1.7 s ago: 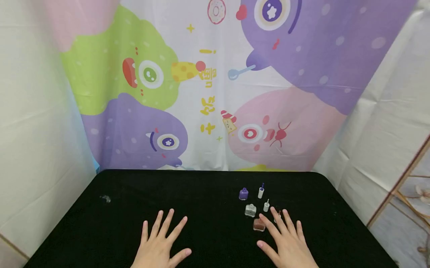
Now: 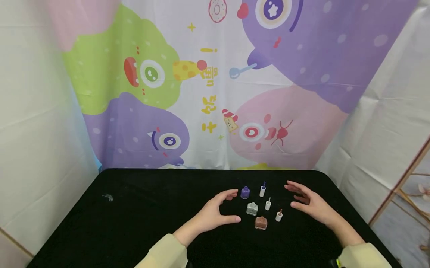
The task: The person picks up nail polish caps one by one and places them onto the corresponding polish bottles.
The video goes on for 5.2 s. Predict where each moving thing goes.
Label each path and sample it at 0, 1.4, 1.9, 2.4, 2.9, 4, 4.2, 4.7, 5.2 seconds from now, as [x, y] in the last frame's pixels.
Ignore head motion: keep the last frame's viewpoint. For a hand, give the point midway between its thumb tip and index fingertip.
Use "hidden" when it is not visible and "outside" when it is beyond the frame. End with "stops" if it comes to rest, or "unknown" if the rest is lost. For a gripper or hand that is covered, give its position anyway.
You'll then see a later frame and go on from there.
brown nail polish bottle: [261, 223] [261, 223] [261, 222] [261, 223] [260, 224] [259, 226] [257, 225] [248, 219] [241, 211]
white polish cap with brown brush: [279, 216] [279, 216] [279, 217] [279, 217] [278, 216] [282, 209] [282, 205] [282, 198] [283, 189]
left hand: [236, 199] [256, 217] [257, 218] [256, 217] [256, 219] [255, 220] [254, 219] [246, 213] [240, 205]
right hand: [283, 188] [274, 209] [273, 211] [272, 212] [272, 212] [275, 203] [275, 200] [275, 194] [275, 184]

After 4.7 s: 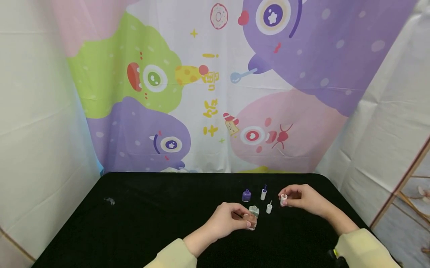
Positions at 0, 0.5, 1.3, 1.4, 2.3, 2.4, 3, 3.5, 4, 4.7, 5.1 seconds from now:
brown nail polish bottle: [250, 221] [243, 213] [231, 203] [230, 203] [225, 206] [225, 207] [228, 210] [230, 213] stops
white polish cap with brown brush: [284, 200] [284, 191] [274, 184] [272, 184] [257, 193] [255, 194] [253, 196] [252, 196] [251, 197] [249, 199] [247, 200]
left hand: [248, 216] [241, 207] [229, 197] [227, 197] [224, 200] [224, 200] [226, 205] [228, 206] [229, 207] stops
right hand: [276, 197] [276, 187] [269, 181] [267, 181] [252, 189] [250, 191] [246, 194] [244, 194] [243, 195] [241, 198] [240, 200]

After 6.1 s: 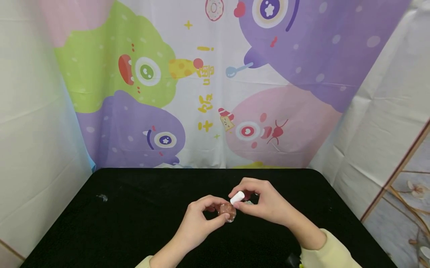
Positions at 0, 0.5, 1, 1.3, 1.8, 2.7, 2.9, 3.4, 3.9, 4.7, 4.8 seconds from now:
white polish cap with brown brush: [237, 197] [234, 197] [232, 196] [230, 198] [230, 197] stops
right hand: [230, 198] [227, 197] [226, 197] [225, 198] [225, 198] [227, 191] stops

